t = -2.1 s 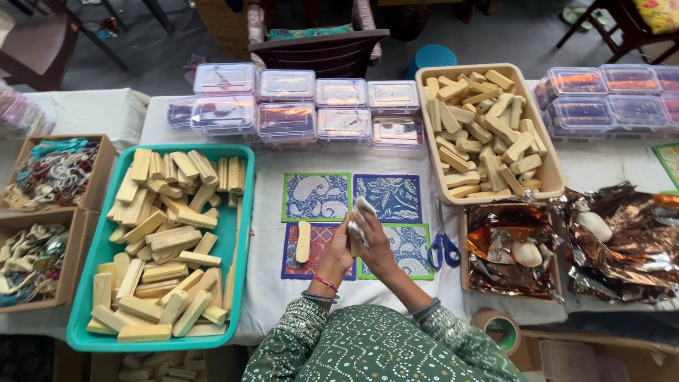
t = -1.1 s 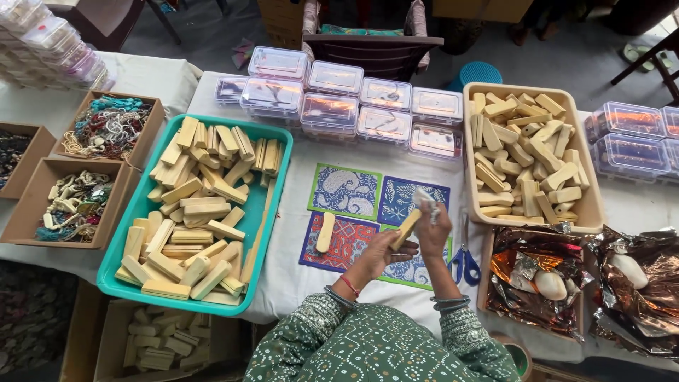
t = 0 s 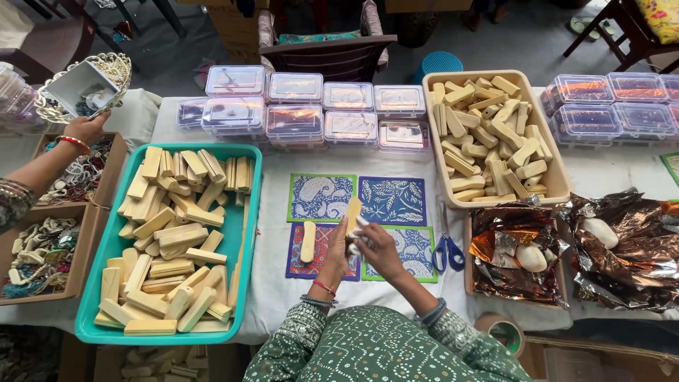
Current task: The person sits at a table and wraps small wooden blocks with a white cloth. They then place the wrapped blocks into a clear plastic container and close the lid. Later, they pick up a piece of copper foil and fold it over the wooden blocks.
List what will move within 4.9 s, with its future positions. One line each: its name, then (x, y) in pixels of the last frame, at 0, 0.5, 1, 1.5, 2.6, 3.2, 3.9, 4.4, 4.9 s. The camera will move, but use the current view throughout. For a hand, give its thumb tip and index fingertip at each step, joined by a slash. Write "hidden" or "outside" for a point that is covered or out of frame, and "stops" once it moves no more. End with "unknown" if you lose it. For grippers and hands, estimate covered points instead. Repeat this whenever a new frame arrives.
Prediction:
white cloth: (360, 230) (366, 212) (385, 218) (377, 218) (424, 251) (429, 261) (447, 241) (450, 247) (455, 257)
grooved wooden block: (352, 216) (357, 226) (365, 224) (358, 220) (334, 238) (336, 234) (320, 237) stops
flat rounded wooden block: (308, 242) (308, 242) (308, 242) (308, 242) (308, 242) (315, 230) (309, 242) stops
left hand: (342, 218)/(354, 220) (367, 232)/(362, 220) (367, 229)/(362, 218) (344, 218)/(353, 210) (336, 240)/(334, 239) (341, 236)/(326, 215) (354, 245)/(345, 225) (429, 284)/(438, 260) (427, 279)/(427, 259)
right hand: (356, 237)/(357, 229) (361, 224)/(368, 211) (385, 214)/(382, 212) (368, 233)/(373, 221) (416, 246)/(425, 242) (421, 259)/(428, 255) (431, 261)/(436, 241) (441, 276)/(441, 260) (482, 263)/(491, 245)

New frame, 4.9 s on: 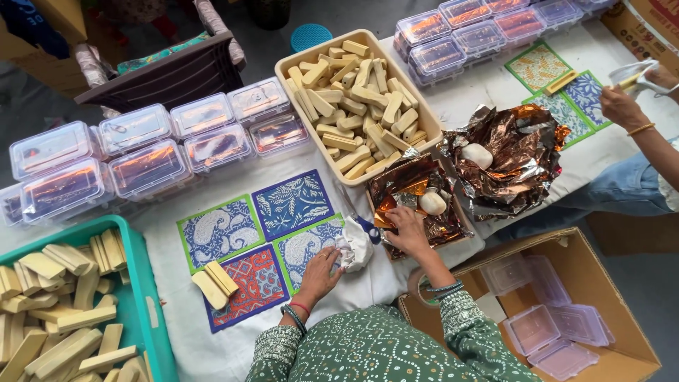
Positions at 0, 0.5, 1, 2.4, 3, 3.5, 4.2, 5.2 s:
copper and silver foil sheet: (408, 202) (415, 196) (389, 196) (292, 242) (277, 250) (285, 242) (271, 236) (276, 238)
left hand: (343, 270)/(338, 250) (339, 268)/(334, 252) (326, 258)/(323, 247) (283, 266)/(286, 265) (274, 267)/(280, 264) (271, 262)/(275, 262) (262, 268)/(255, 262) (267, 278)/(261, 254)
right hand: (385, 234)/(387, 214) (418, 197)/(417, 195) (419, 194)/(413, 197) (298, 246)/(299, 226) (287, 230)/(275, 237) (292, 229)/(294, 205) (293, 230)/(297, 225) (293, 240)/(297, 234)

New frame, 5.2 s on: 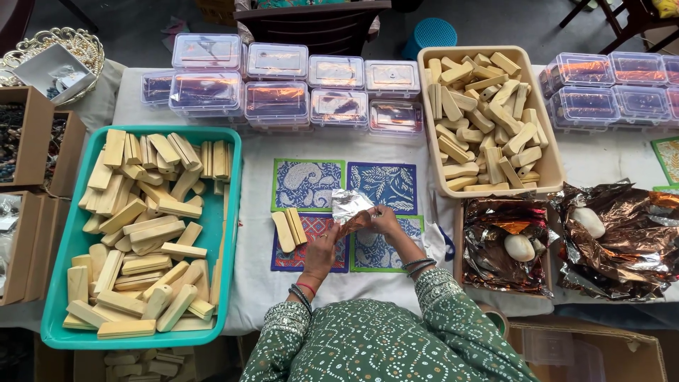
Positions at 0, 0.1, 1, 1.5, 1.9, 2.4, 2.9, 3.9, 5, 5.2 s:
left hand: (332, 243)/(337, 220) (328, 241)/(328, 216) (352, 247)/(346, 238) (349, 225)/(353, 211) (356, 251)/(351, 219) (356, 257)/(356, 217) (359, 255)/(357, 217) (369, 268)/(369, 225) (372, 247)/(373, 226) (376, 256)/(372, 226)
right hand: (364, 219)/(368, 215) (362, 223)/(365, 214) (368, 237)/(356, 201) (362, 241)/(358, 203) (364, 233)/(358, 198) (358, 216)/(367, 195) (370, 207)/(374, 189) (368, 225)/(370, 203) (309, 229)/(307, 220) (315, 228)/(314, 219)

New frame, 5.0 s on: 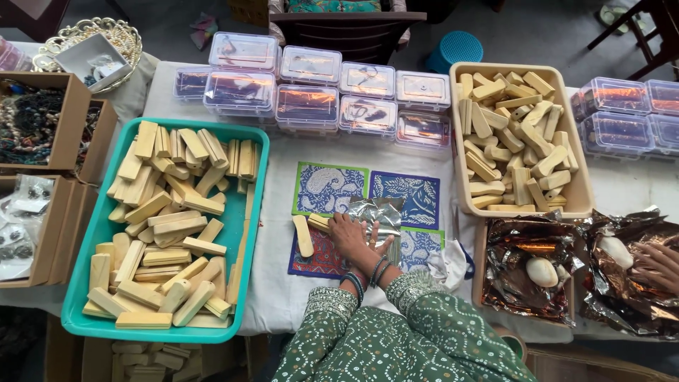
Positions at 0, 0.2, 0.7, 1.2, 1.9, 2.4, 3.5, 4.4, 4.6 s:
grooved wooden block: (320, 223) (327, 221) (374, 213) (377, 213) (376, 213) (371, 220) hidden hidden hidden
left hand: (393, 256)/(396, 234) (397, 265)/(395, 234) (396, 278)/(393, 235) (398, 277)/(393, 238) (395, 276)/(393, 238) (393, 257)/(384, 239) (374, 248)/(374, 236) (376, 245)/(378, 228) (376, 243)/(379, 228)
right hand: (332, 233)/(331, 223) (338, 233)/(338, 223) (385, 219)/(382, 209) (387, 220)/(383, 205) (388, 212)/(388, 207) (387, 224)/(386, 217) (392, 238)/(388, 226) (396, 245)/(386, 231) (396, 247)/(386, 233)

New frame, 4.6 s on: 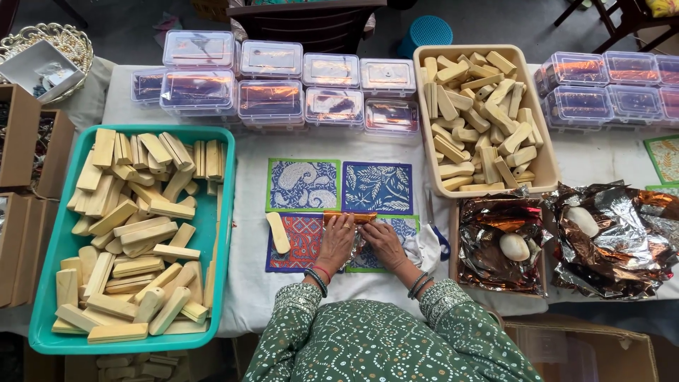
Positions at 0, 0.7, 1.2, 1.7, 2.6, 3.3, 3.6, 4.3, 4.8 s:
copper and silver foil sheet: (350, 225) (349, 228) (345, 227) (346, 226) (347, 226) (345, 230) (345, 233) (342, 236) (342, 238)
left hand: (350, 236)/(353, 221) (355, 243)/(354, 220) (341, 249)/(340, 230) (358, 240)/(356, 232) (338, 213)/(339, 220) (359, 243)/(353, 234) (371, 282)/(371, 266) (369, 292)/(372, 266) (368, 293)/(371, 265)
right hand: (370, 239)/(359, 226) (363, 223)/(362, 209) (362, 224)/(363, 210) (363, 224)/(364, 212) (363, 228)/(365, 216) (362, 227)/(361, 214) (360, 230)/(359, 216) (364, 235)/(359, 222) (358, 239)/(355, 223)

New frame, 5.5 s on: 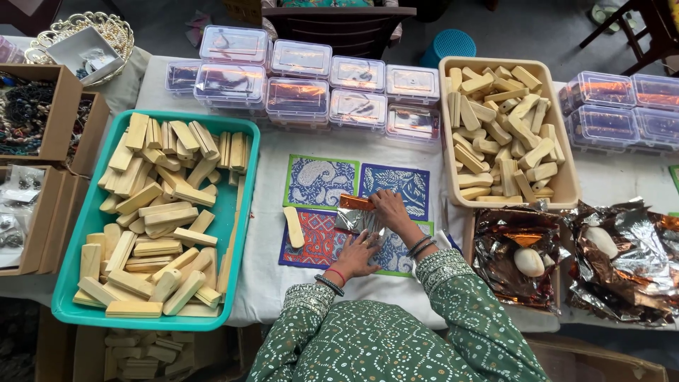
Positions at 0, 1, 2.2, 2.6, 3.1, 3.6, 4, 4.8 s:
copper and silver foil sheet: (358, 212) (353, 214) (353, 219) (354, 218) (355, 217) (353, 216) (353, 217) (364, 227)
left hand: (381, 269)/(380, 246) (375, 263)/(374, 233) (344, 252)/(347, 233) (344, 254)/(347, 233) (342, 253)/(347, 232) (342, 254)/(346, 234) (341, 255)/(347, 234) (347, 230)/(345, 215)
right hand: (374, 211)/(371, 199) (372, 214)/(368, 200) (371, 225)/(367, 211) (370, 227)/(368, 213) (372, 219)/(369, 209) (369, 217)/(368, 202) (372, 220)/(369, 207) (380, 247)/(369, 236)

